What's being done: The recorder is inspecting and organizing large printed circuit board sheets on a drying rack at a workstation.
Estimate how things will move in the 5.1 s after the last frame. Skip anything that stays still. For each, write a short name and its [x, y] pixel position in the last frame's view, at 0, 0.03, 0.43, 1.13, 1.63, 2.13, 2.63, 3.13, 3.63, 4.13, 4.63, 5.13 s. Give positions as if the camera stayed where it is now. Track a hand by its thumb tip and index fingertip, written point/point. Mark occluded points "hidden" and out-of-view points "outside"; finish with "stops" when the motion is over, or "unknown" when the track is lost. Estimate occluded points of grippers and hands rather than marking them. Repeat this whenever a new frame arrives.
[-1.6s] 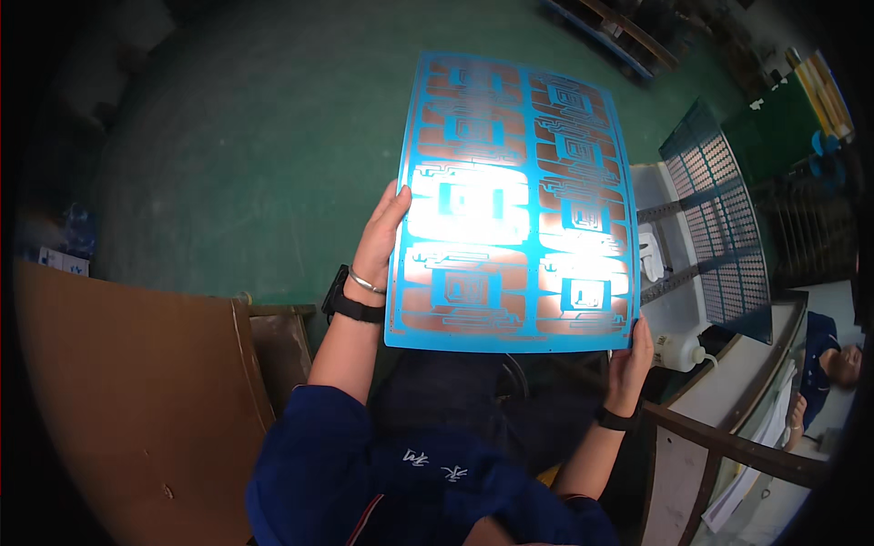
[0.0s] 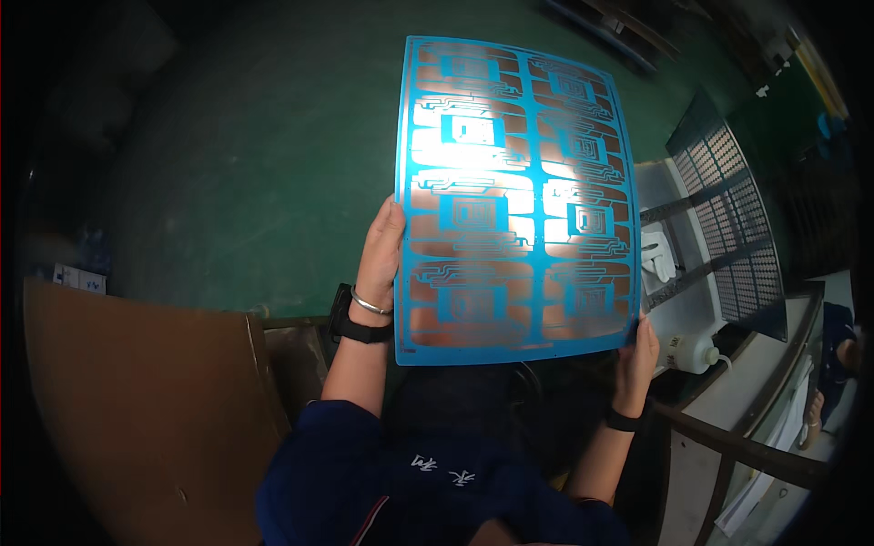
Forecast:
blue circuit board sheet with eight copper patterns: [535, 184] [535, 182] [550, 180] [547, 191] [560, 212] [556, 65] [564, 223] [558, 256] [554, 263] [549, 267] [622, 193] [602, 197]
left hand: [393, 202]/[419, 190] [394, 203]/[420, 190] [404, 208]/[424, 188] [394, 217]/[410, 197] [388, 214]/[408, 204] [366, 170]/[362, 158] [399, 209]/[401, 173] [419, 225]/[423, 207] [419, 231]/[424, 226] [416, 231]/[420, 212] [365, 239]/[409, 224] [432, 263]/[442, 238]
right hand: [648, 318]/[632, 304] [648, 318]/[631, 305] [641, 316]/[628, 322] [653, 329]/[641, 343] [687, 292]/[685, 271] [722, 238]/[723, 224] [687, 244]/[703, 213] [705, 297]/[690, 265] [682, 308]/[666, 282] [663, 304]/[644, 290] [698, 303]/[691, 280] [687, 337]/[681, 313]

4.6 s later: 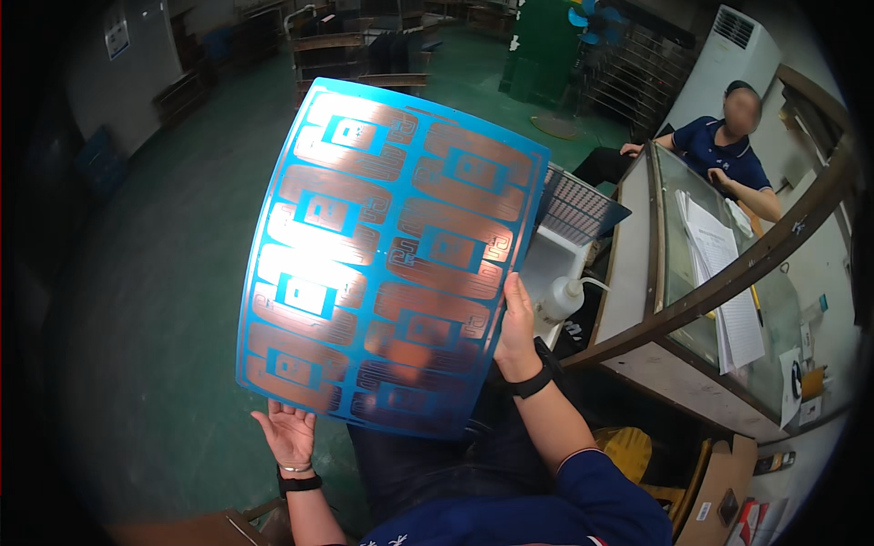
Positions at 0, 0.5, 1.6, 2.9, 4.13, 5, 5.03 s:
blue circuit board sheet with eight copper patterns: [382, 259] [375, 273] [412, 380] [412, 371] [418, 346] [413, 338] [413, 338]
left hand: [253, 413]/[273, 385] [305, 402]/[302, 380] [305, 376]/[320, 387] [290, 365]/[300, 366] [290, 349]/[294, 344] [459, 429]/[475, 420] [460, 430]/[476, 422]
right hand: [514, 276]/[492, 266] [529, 305]/[511, 293] [547, 374]/[539, 370] [564, 369]/[555, 362] [536, 346]/[532, 336] [523, 350]/[518, 341] [523, 351]/[517, 342]

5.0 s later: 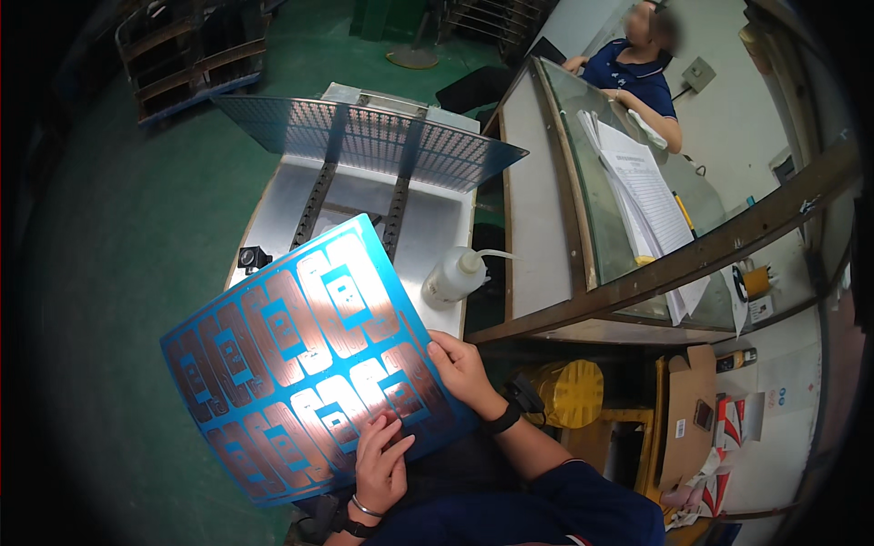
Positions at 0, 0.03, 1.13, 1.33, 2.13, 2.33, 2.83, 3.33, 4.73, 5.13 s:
blue circuit board sheet with eight copper patterns: [303, 375] [303, 376] [282, 411] [276, 432] [292, 397] [293, 391] [277, 386] [272, 389] [288, 392] [288, 392]
left hand: [396, 453]/[408, 440] [398, 454]/[410, 442] [365, 478]/[375, 471] [359, 487]/[370, 480] [382, 461]/[394, 456] [387, 458]/[401, 451] [380, 455]/[393, 449] [380, 451]/[394, 448] [446, 458]/[465, 442] [461, 477]/[482, 462]
right hand: [431, 346]/[421, 333] [431, 347]/[421, 335] [366, 392]/[355, 372] [349, 411]/[340, 393] [407, 370]/[394, 353] [415, 361]/[401, 346] [402, 357]/[391, 345] [401, 357]/[392, 342] [412, 337]/[401, 328] unknown

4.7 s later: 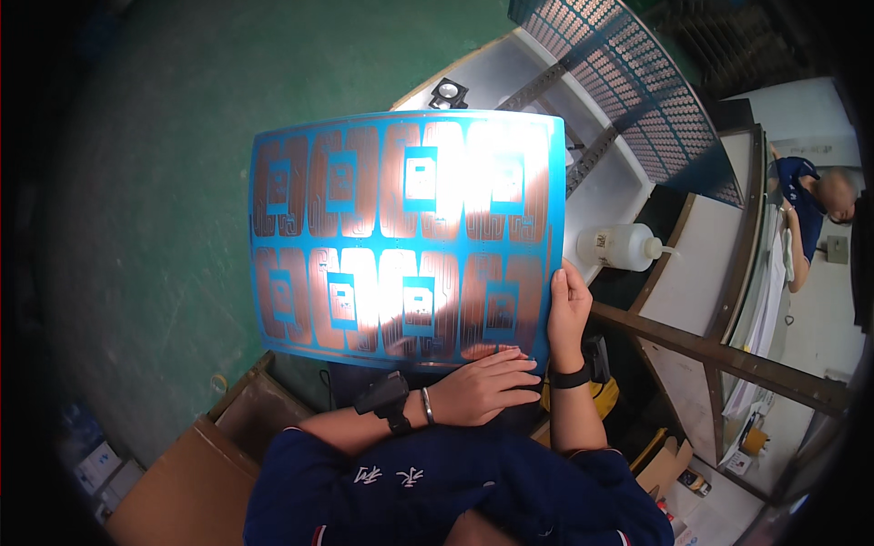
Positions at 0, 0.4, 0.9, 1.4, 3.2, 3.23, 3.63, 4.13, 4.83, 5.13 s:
left hand: [506, 397]/[537, 394] [501, 420]/[533, 419] [507, 421]/[537, 421] [506, 445]/[520, 441] [509, 408]/[532, 386] [508, 407]/[531, 385] [504, 401]/[523, 384] stops

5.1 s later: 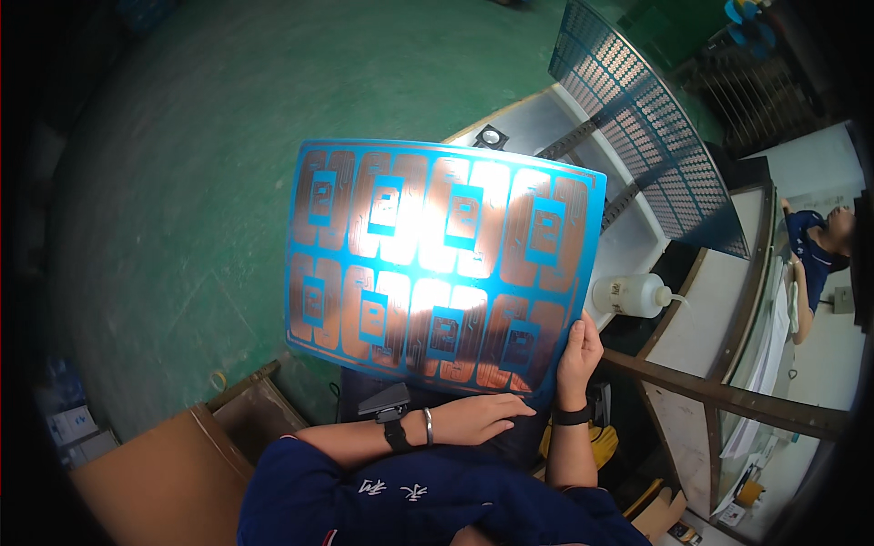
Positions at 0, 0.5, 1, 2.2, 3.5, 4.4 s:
blue circuit board sheet with eight copper patterns: [430, 273] [429, 274] [427, 275] [424, 273] [468, 281] [446, 303]
left hand: [511, 426]/[532, 414] [509, 426]/[530, 413] [507, 432]/[529, 419] [295, 264]/[288, 247] [267, 272]/[272, 242] [359, 309]/[360, 276]
right hand: [579, 322]/[572, 305] [577, 324]/[571, 307] [575, 325]/[570, 307] [579, 322]/[573, 303] [655, 282]/[657, 250] [596, 327]/[603, 292]

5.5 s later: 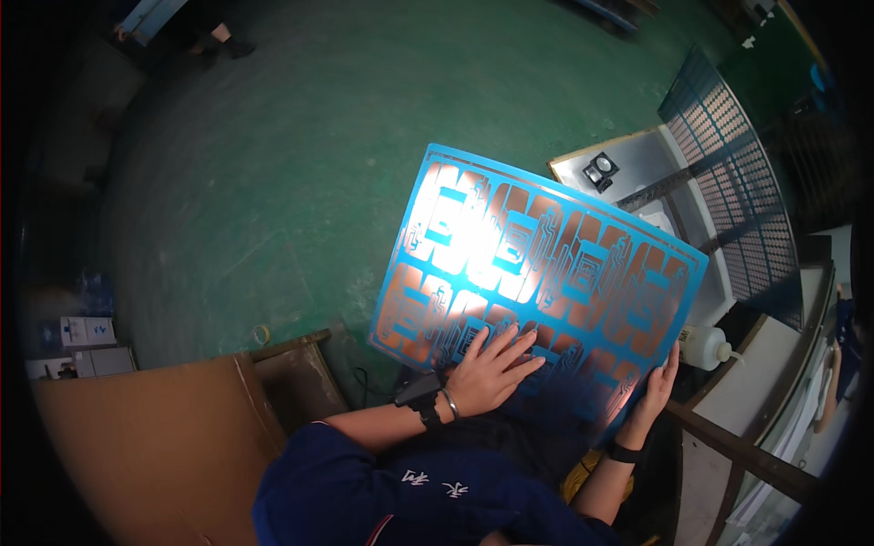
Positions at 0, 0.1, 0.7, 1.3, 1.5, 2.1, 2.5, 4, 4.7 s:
blue circuit board sheet with eight copper patterns: [533, 307] [531, 307] [528, 298] [591, 239] [551, 289] [788, 183] [758, 178] [727, 186] [724, 180]
left hand: [517, 379]/[540, 360] [518, 379]/[541, 361] [405, 270]/[394, 251] [351, 236]/[358, 236] [304, 250]/[314, 241] [383, 245]/[384, 217] [390, 266]/[395, 250] [424, 275]/[432, 267] [405, 272]/[412, 262]

